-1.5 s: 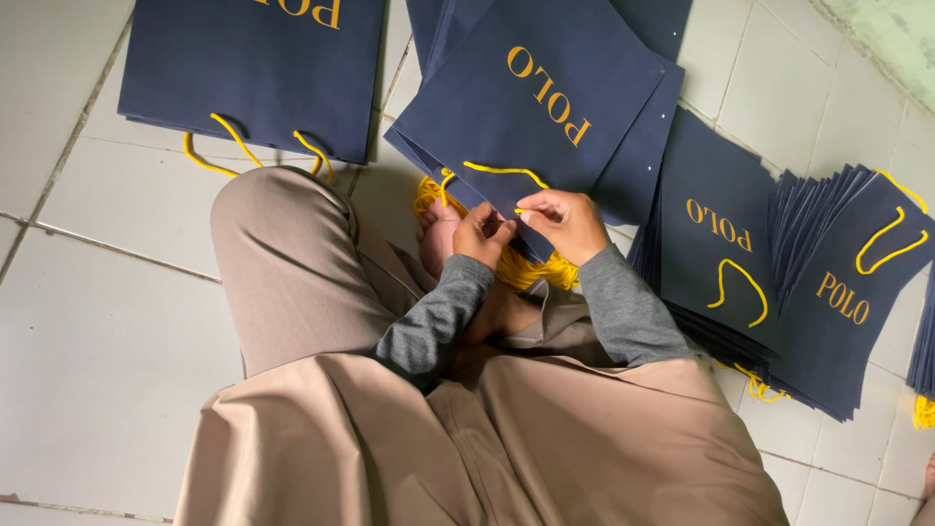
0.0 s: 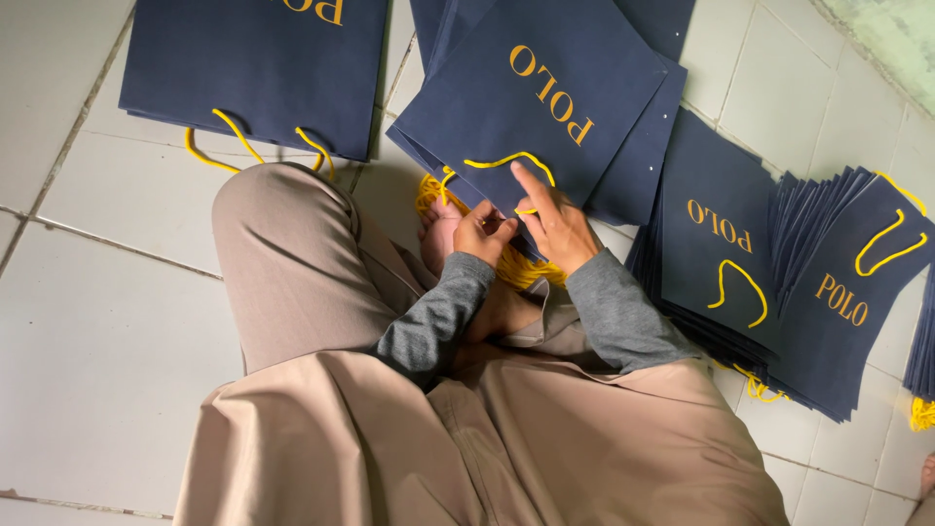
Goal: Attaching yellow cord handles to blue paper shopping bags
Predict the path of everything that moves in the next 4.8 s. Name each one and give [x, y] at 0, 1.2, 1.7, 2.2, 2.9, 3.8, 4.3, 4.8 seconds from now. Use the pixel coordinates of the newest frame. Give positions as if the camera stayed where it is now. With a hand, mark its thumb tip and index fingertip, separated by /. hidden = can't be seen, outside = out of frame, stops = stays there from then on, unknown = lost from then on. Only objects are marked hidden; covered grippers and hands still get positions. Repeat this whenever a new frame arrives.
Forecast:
left hand: [515, 224]/[508, 223] [513, 223]/[508, 222] [516, 223]/[510, 216] [517, 225]/[515, 214] [527, 212]/[521, 209] [520, 212]/[519, 208] [529, 214]/[522, 202] [538, 201]/[532, 199]
right hand: [526, 213]/[516, 167] [521, 209]/[522, 209] [522, 210]/[522, 201] [525, 206]/[524, 207] [535, 213]/[532, 205] [530, 237]/[528, 188] [539, 224]/[538, 196] [546, 211]/[541, 187]

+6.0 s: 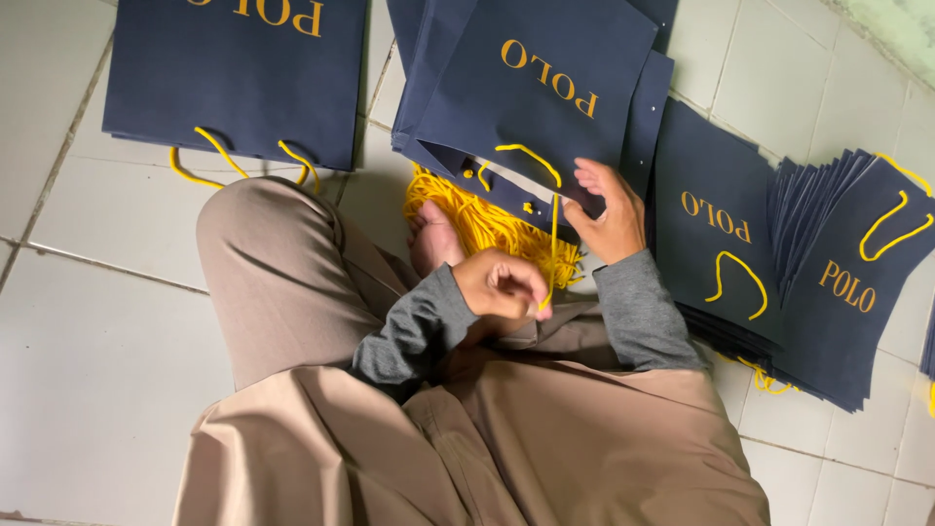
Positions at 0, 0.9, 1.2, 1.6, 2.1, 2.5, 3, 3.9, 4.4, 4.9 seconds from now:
yellow cord handle: [555, 219] [543, 244] [531, 246] [525, 240] [524, 234] [528, 235] [520, 233] [526, 232] [531, 231] [533, 235]
left hand: [534, 311]/[547, 307] [523, 252]/[524, 267] [530, 258]/[522, 244] [518, 246]/[516, 239] [518, 241]/[518, 236] [523, 242]/[523, 235] [512, 234]/[511, 230] [518, 227]/[518, 228] [520, 228]/[522, 232] [538, 246]/[532, 225]
right hand: [570, 203]/[577, 162] [566, 269]/[564, 260] [540, 283]/[541, 274] [528, 238]/[533, 233] [528, 232]/[532, 229] [534, 232]/[538, 223] [529, 234]/[527, 232] [529, 240]/[533, 232] [531, 237]/[535, 227] [542, 239]/[542, 227]

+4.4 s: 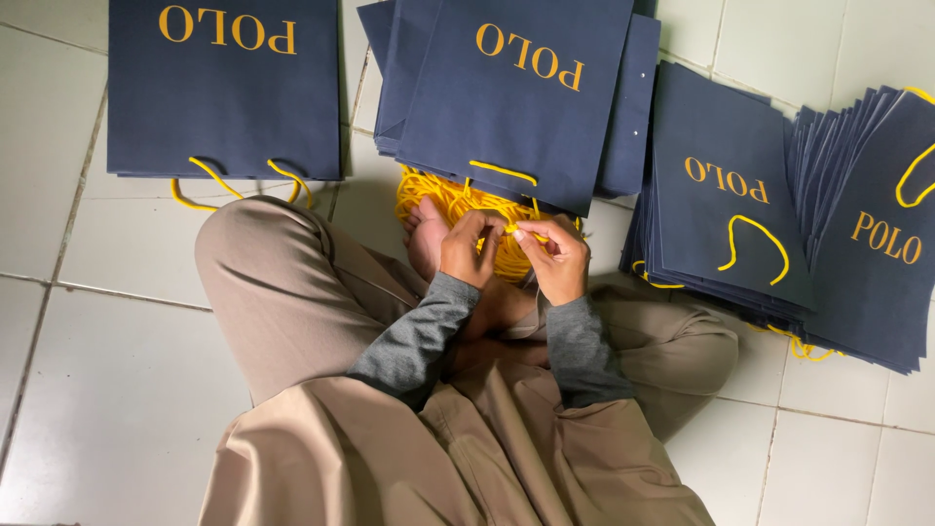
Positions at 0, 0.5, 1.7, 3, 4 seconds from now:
navy POLO paper bag: [516, 91] [516, 91] [516, 91] [516, 91] [490, 96]
yellow cord handle: [511, 225] [515, 228] [512, 232] [475, 201] [461, 186]
left hand: [500, 224]/[502, 227] [522, 239]/[513, 218] [513, 237]/[511, 230] [481, 215]/[474, 211] [452, 196]/[455, 193]
right hand: [513, 232]/[515, 221] [524, 231]/[522, 220] [524, 226]/[516, 219] [482, 225]/[484, 216] [462, 200]/[471, 177]

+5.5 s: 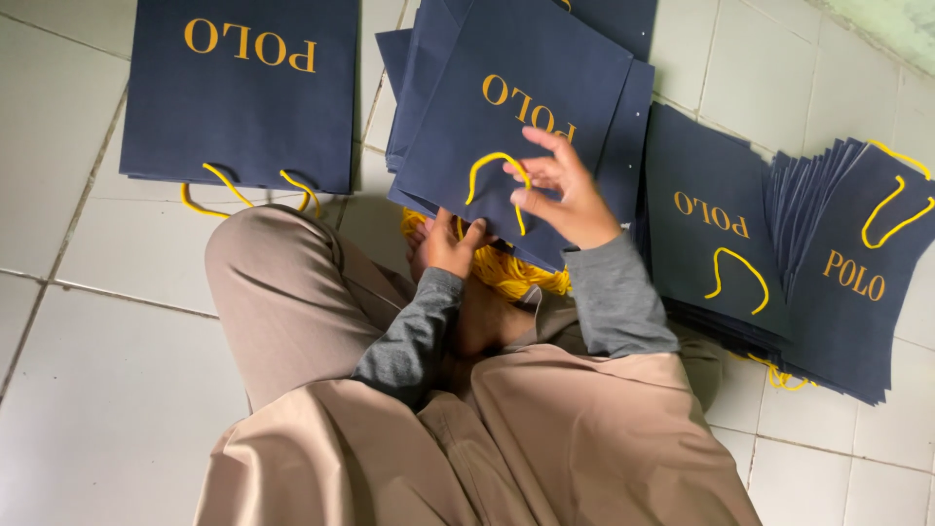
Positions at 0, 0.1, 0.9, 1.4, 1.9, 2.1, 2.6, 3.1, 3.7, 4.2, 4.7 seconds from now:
navy POLO paper bag: [514, 126] [514, 126] [523, 119] [526, 104] [522, 114] stops
yellow cord handle: [498, 155] [484, 144] [500, 139] [509, 244] [491, 219] [489, 216] [492, 223] [496, 223] [501, 222] [497, 223] [490, 219]
left hand: [489, 223]/[472, 197] [491, 223]/[474, 195] [474, 210]/[482, 213] [520, 320]/[523, 321] [497, 226]/[496, 231] [499, 228]/[497, 218] [485, 235]/[489, 225] [493, 232]/[495, 227] [497, 229]/[494, 221] [492, 227]/[487, 224] [480, 218]/[480, 220]
right hand: [510, 199]/[528, 132] [509, 224]/[521, 166] [509, 210]/[508, 198] [519, 186]/[518, 176] [507, 247]/[505, 232] [500, 250]/[498, 250] [505, 233]/[505, 228] [502, 227]/[506, 219] [506, 232]/[503, 227] [500, 232]/[505, 221] [512, 228]/[497, 215]

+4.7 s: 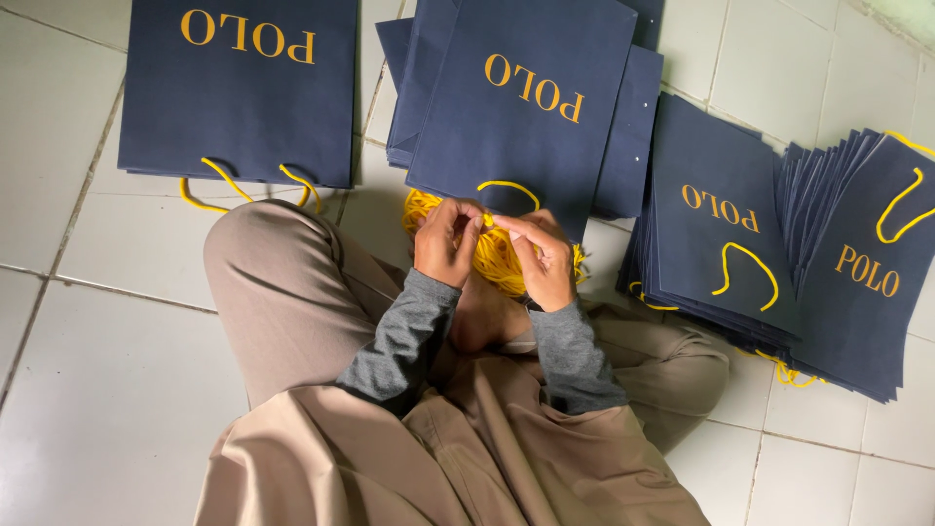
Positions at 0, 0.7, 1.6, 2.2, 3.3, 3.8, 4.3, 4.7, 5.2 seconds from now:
navy POLO paper bag: [522, 108] [522, 108] [522, 108] [520, 110] [561, 93] [558, 99] [562, 112] [550, 108] [576, 120]
yellow cord handle: [488, 219] [489, 222] [495, 217] [501, 189] [592, 167] [550, 231] [631, 220] [580, 189] [614, 179]
left hand: [478, 217]/[478, 219] [481, 218]/[482, 220] [496, 233]/[491, 230] [471, 233]/[460, 197] [459, 221]/[448, 183] [464, 202]/[449, 187] [459, 208]/[446, 196] [434, 194]/[447, 187] [473, 239]/[462, 223]
right hand: [512, 228]/[496, 214] [497, 228]/[496, 221] [511, 217]/[516, 218] [497, 202]/[505, 181] [628, 177]/[653, 147] [558, 233]/[547, 237] [654, 239]/[639, 232] [599, 245]/[617, 229] [644, 229]/[660, 214]

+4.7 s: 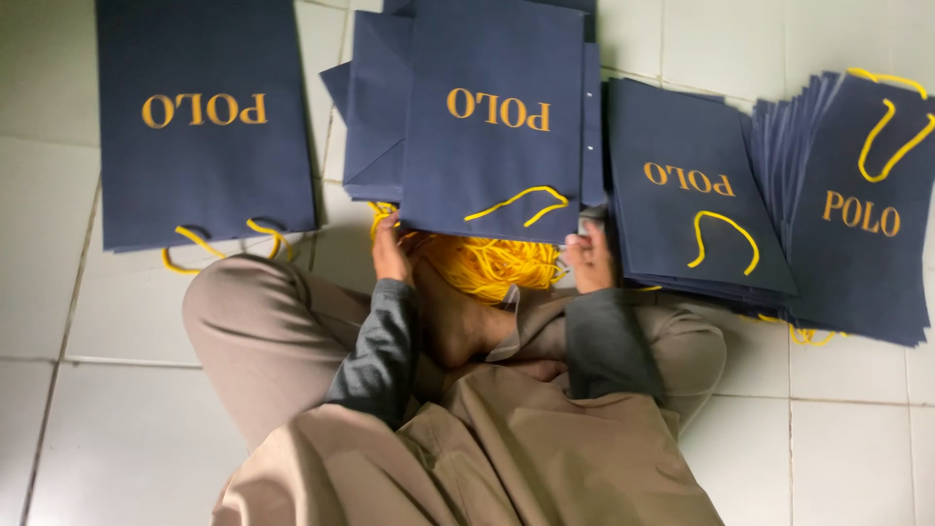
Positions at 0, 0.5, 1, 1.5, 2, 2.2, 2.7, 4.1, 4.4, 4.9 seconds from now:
navy POLO paper bag: [494, 117] [520, 124] [736, 151] [750, 180] [741, 181] [741, 182] [741, 172] [722, 181] [713, 181] [695, 181]
yellow cord handle: [538, 188] [570, 174] [777, 194] [787, 223] [775, 221] [779, 223] [791, 214] [760, 225] [756, 223] [743, 222]
left hand: [394, 213]/[409, 205] [441, 251]/[428, 237] [604, 248]/[593, 230] [673, 265]/[642, 250] [644, 267]/[622, 222] [662, 251]/[634, 227] [632, 244]/[628, 217] [634, 230]/[624, 212] [627, 237]/[625, 215] [512, 280]/[516, 267]
right hand: [568, 239]/[585, 221] [606, 217]/[619, 200] [826, 270]/[825, 261] [790, 273]/[837, 291] [778, 283]/[819, 283] [786, 284]/[805, 275] [806, 272]/[813, 271] [782, 285]/[820, 286] [787, 277]/[812, 288] [700, 231]/[700, 217]

